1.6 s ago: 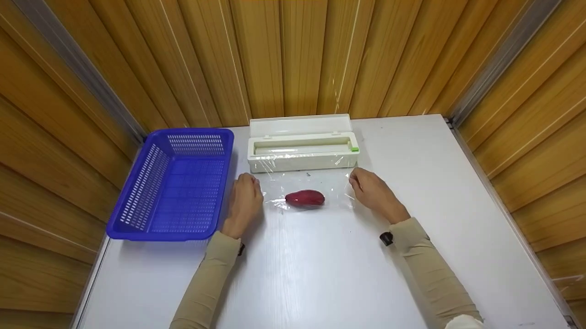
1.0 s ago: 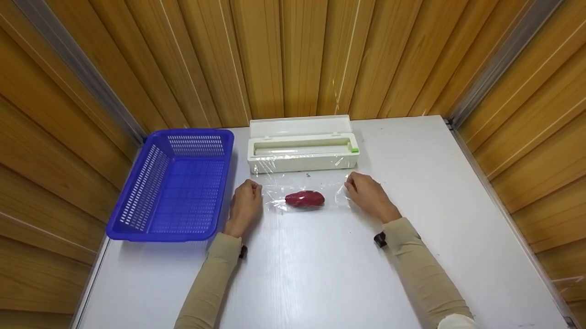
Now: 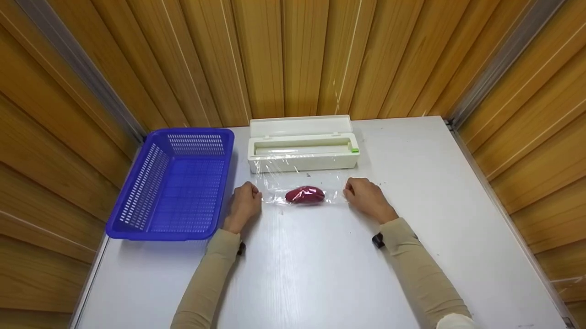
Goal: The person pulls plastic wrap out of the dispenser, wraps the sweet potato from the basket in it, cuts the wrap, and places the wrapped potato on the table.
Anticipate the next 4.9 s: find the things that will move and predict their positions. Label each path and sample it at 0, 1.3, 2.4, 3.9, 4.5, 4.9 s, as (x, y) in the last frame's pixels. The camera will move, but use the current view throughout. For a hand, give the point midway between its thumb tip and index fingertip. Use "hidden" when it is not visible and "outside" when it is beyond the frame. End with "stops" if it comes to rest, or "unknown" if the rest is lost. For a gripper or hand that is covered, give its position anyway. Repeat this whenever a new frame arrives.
clear plastic wrap sheet: (304, 186) (305, 186) (316, 180) stops
left hand: (262, 197) (260, 197) (270, 184) (295, 171) (306, 166) (318, 163)
right hand: (351, 195) (359, 195) (361, 176) (361, 161) (360, 153) (358, 150)

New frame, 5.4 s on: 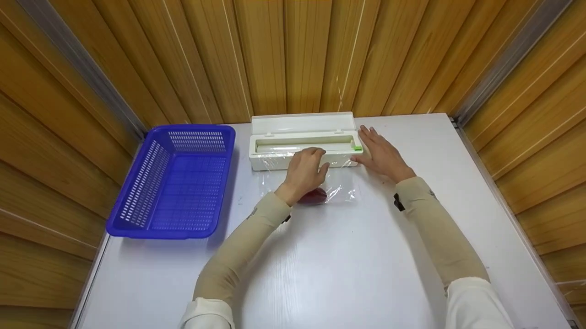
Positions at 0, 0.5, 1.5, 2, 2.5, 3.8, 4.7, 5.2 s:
green slide cutter: (358, 148) (358, 148) (358, 151) (359, 152) (358, 152) (351, 151) (344, 150) (343, 149)
left hand: (331, 161) (340, 159) (362, 153) (362, 155) (360, 153) (355, 153) (346, 153) (344, 154)

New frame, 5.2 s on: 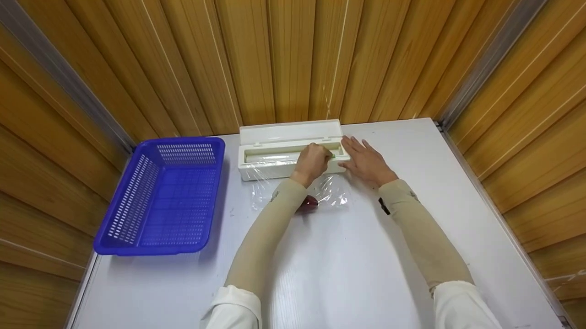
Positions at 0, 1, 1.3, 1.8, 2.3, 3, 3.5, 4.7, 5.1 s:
green slide cutter: (332, 156) (326, 157) (326, 157) (325, 157) (324, 157) (316, 157) (309, 158) (294, 159) (293, 159)
left hand: (333, 161) (327, 161) (328, 161) (326, 162) (325, 163) (319, 161) (311, 162) (298, 163) (294, 165)

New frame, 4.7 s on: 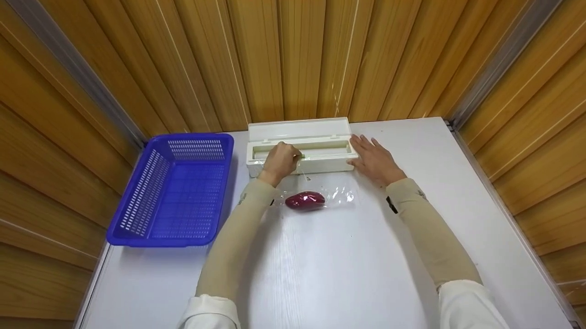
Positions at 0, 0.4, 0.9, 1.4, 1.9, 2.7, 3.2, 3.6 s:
green slide cutter: (302, 156) (301, 156) (293, 156) (280, 157) (275, 158) hidden hidden hidden
left hand: (305, 161) (302, 163) (295, 162) (281, 163) (276, 162) (257, 159) (253, 156) unknown

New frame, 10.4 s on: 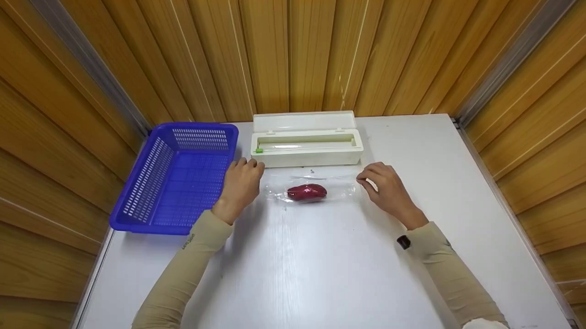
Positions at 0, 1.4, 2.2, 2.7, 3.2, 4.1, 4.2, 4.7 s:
left hand: (260, 176) (261, 198) (262, 205) stops
right hand: (363, 184) (363, 204) (360, 208) (360, 207) (357, 206) (355, 201) (356, 201) (359, 198)

